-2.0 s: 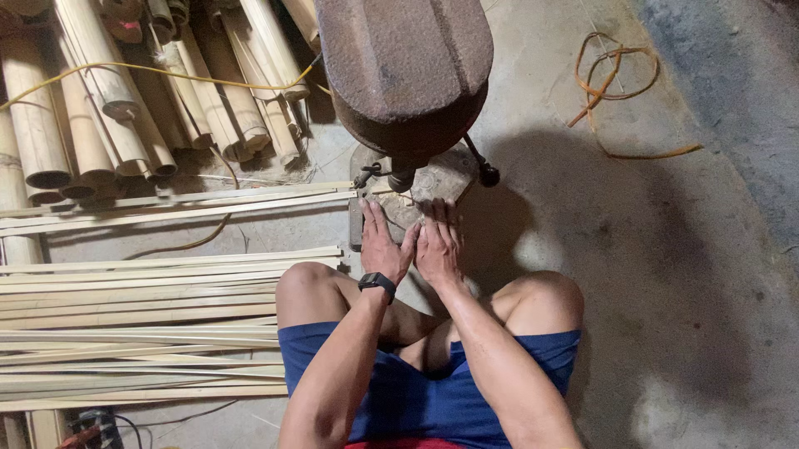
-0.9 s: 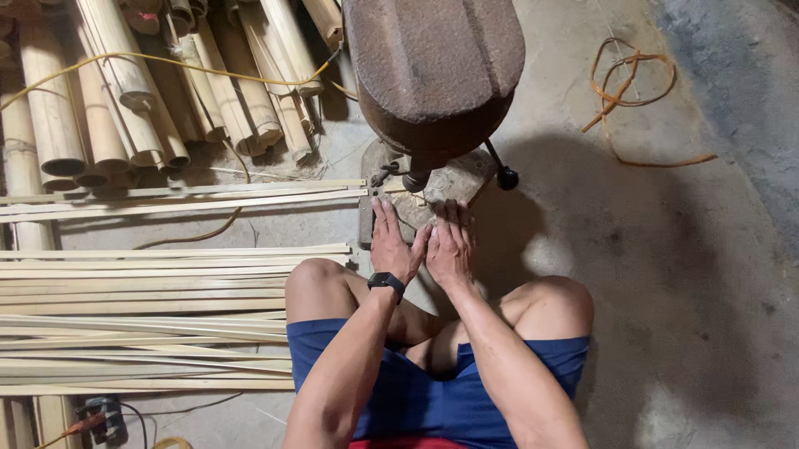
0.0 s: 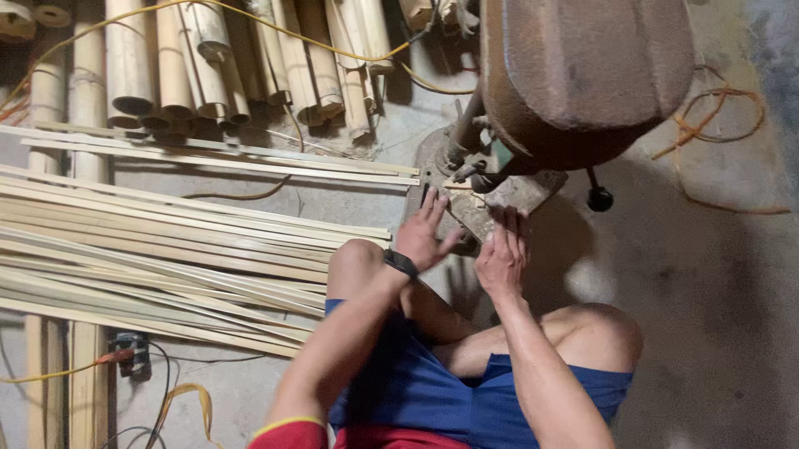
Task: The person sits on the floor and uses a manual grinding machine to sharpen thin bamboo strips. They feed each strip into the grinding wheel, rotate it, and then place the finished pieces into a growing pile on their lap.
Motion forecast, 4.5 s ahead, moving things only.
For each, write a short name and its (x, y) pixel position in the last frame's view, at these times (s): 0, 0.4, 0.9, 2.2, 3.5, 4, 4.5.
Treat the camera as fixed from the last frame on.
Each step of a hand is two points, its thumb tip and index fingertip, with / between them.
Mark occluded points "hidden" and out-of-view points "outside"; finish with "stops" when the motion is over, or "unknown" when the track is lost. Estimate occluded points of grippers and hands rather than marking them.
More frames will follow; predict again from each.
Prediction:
drill press feed lever with black knob: (599, 198) (599, 198) (599, 198) (599, 198) hidden (691, 118) (672, 145)
bundle of thin bamboo strips: (194, 221) (195, 220) (208, 213) (258, 271) (279, 255) stops
left hand: (455, 236)/(440, 202) (319, 255)/(325, 227) (321, 230)/(323, 216) (357, 293)/(369, 288) (422, 195)/(419, 187) stops
right hand: (493, 233)/(503, 205) (492, 239)/(501, 210) (503, 254)/(518, 231) (544, 256)/(539, 244) (675, 99)/(663, 82) (674, 126)/(645, 124) (656, 154)/(645, 138)

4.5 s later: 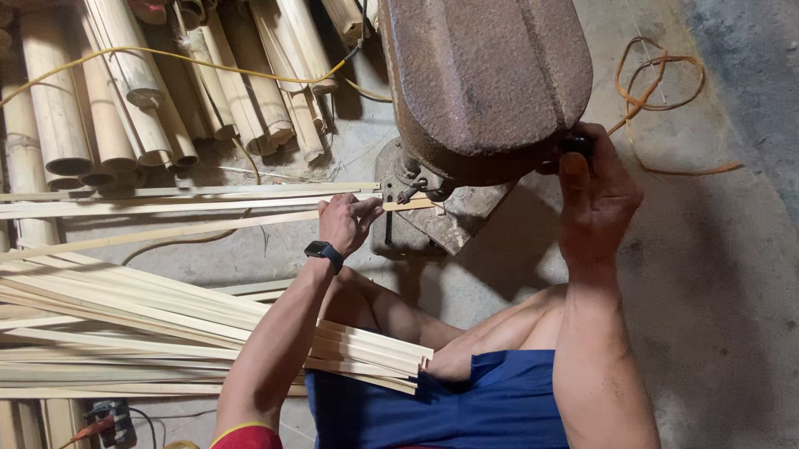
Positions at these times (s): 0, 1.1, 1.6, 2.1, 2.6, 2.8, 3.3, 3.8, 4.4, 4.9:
drill press feed lever with black knob: (576, 145) (592, 92) (588, 91) (583, 90) (579, 97) (581, 98) (580, 99) (584, 83) (586, 108) (572, 151)
thin bamboo strip: (218, 226) (211, 232) (193, 190) (193, 190) hidden hidden hidden hidden hidden hidden
thin bamboo strip: hidden hidden hidden (217, 282) (221, 274) (224, 260) (227, 225) stops
left hand: (382, 210)/(379, 203) (392, 211)/(394, 207) (362, 320)/(369, 306) (358, 309)/(370, 297) (376, 294)/(384, 296) (381, 285)/(386, 277) (393, 211)/(391, 203) (400, 209)/(386, 210) stops
right hand: (568, 153)/(562, 134) (582, 100)/(566, 91) (580, 80)/(562, 66) (569, 95)/(552, 86) (563, 106)/(549, 93) (566, 106)/(555, 85) (567, 109)/(555, 94) (573, 86)/(561, 85) (575, 116)/(562, 111) (568, 157)/(562, 141)

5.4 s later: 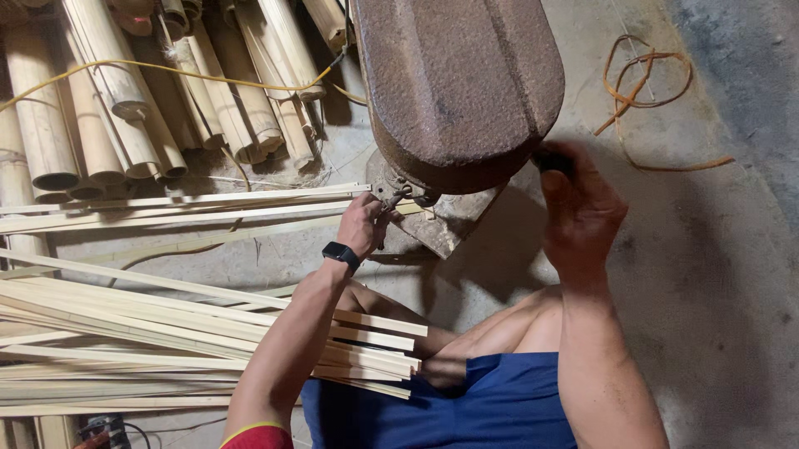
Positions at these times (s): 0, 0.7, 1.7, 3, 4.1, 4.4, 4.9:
drill press feed lever with black knob: (553, 161) (564, 106) (561, 95) (553, 150) (549, 177) (566, 87) (563, 86)
thin bamboo strip: (210, 237) (206, 238) (187, 225) (187, 225) (187, 225) (187, 225) hidden
thin bamboo strip: (215, 291) (215, 291) (208, 244) (207, 241) (209, 241) (204, 242) (191, 226)
left hand: (397, 214)/(384, 213) (394, 216)/(383, 216) (385, 214)/(380, 208) (390, 212)/(382, 209) (390, 213)/(382, 208) (388, 214)/(380, 211) (354, 320)/(358, 315)
right hand: (547, 168)/(547, 148) (558, 108)/(548, 103) (549, 102)/(539, 89) (550, 157)/(545, 139) (543, 184)/(547, 160) (561, 95)/(545, 88) (559, 84)/(540, 76)

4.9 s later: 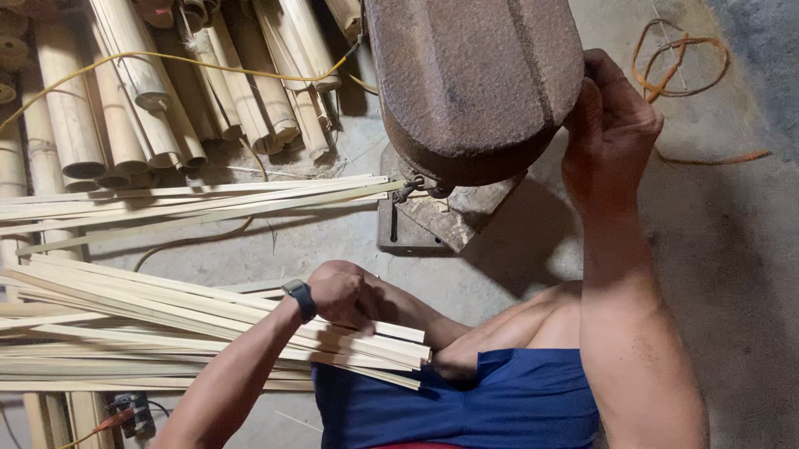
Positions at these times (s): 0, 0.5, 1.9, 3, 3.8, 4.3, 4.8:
drill press feed lever with black knob: (584, 83) (580, 83) (571, 134) (569, 163) (590, 71) (578, 86) (575, 85)
thin bamboo strip: (231, 301) (218, 248) (229, 221) (229, 222) (207, 225) stops
thin bamboo strip: hidden hidden hidden hidden (227, 304) (237, 255) (234, 233)
left hand: (365, 315)/(369, 310) (393, 224)/(393, 213) (399, 207)/(396, 200) (398, 208)/(400, 199) (354, 322)/(379, 314) (384, 255)/(391, 248) (397, 216)/(395, 212)
right hand: (579, 81)/(560, 72) (571, 92)/(554, 74) (574, 142)/(562, 125) (563, 162)/(558, 149) (578, 82)/(559, 73) (569, 98)/(554, 73) (567, 99)/(554, 75)

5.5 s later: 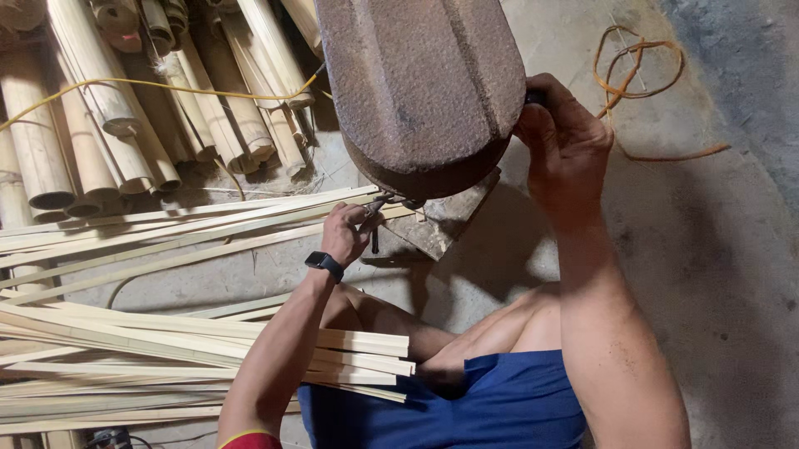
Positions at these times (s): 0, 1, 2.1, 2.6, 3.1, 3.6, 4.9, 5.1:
drill press feed lever with black knob: (533, 99) (535, 156) (515, 72) (519, 65) (524, 64) (516, 60) (526, 103) (525, 135)
thin bamboo strip: (210, 253) (207, 253) (192, 277) (176, 265) (176, 265) (176, 265) hidden hidden
thin bamboo strip: hidden hidden hidden hidden (192, 345) (194, 328) (196, 256) (195, 258)
left hand: (379, 218)/(368, 221) (380, 218)/(369, 222) (377, 234)/(381, 235) (364, 322)/(365, 312) (349, 355)/(363, 345) (354, 326)/(355, 318) (374, 220)/(371, 218) (373, 221)/(372, 218)
right hand: (527, 109)/(513, 87) (532, 162)/(525, 143) (509, 72)/(496, 74) (508, 69)/(494, 62) (514, 72)/(508, 55) (509, 66)/(495, 56) (515, 106)/(505, 97) (523, 143)/(507, 130)

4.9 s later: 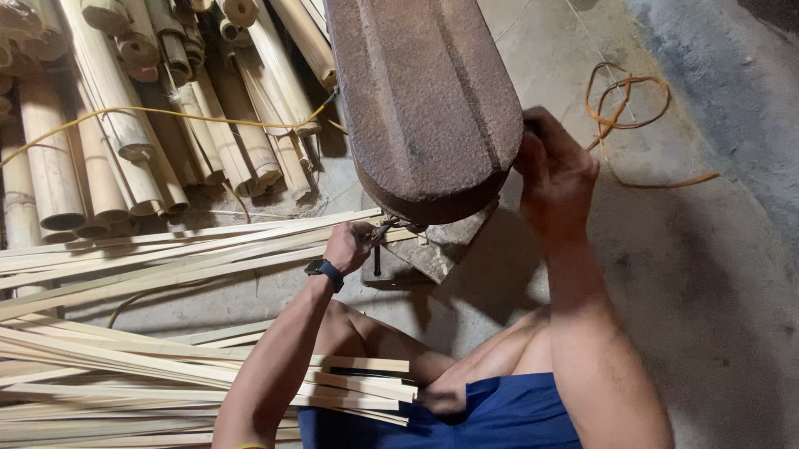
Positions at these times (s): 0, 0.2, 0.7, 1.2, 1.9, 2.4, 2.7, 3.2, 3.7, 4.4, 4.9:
drill press feed lever with black knob: (529, 127) (529, 157) (529, 176) (529, 188) (530, 159) (527, 100) (530, 106) (529, 112) (528, 113) (534, 158) (532, 177)
thin bamboo strip: (206, 268) (205, 270) (205, 269) (205, 269) (204, 272) (184, 270) stops
thin bamboo strip: hidden hidden hidden hidden hidden hidden (204, 352) (209, 284) (215, 281) stops
left hand: (379, 235)/(377, 233) (379, 236)/(378, 232) (384, 236)/(377, 233) (382, 234)/(377, 233) (383, 234)/(373, 235) (344, 284)/(352, 271) (337, 330)/(360, 319) (371, 243)/(367, 238) (381, 236)/(372, 234) stops
right hand: (519, 130)/(509, 121) (527, 165)/(512, 152) (528, 182)/(520, 163) (531, 193)/(522, 177) (533, 161)/(514, 156) (517, 104)/(501, 101) (521, 113)/(506, 102) (523, 121)/(506, 109) (523, 123)/(508, 106) (534, 161)/(518, 153) (533, 186)/(524, 167)

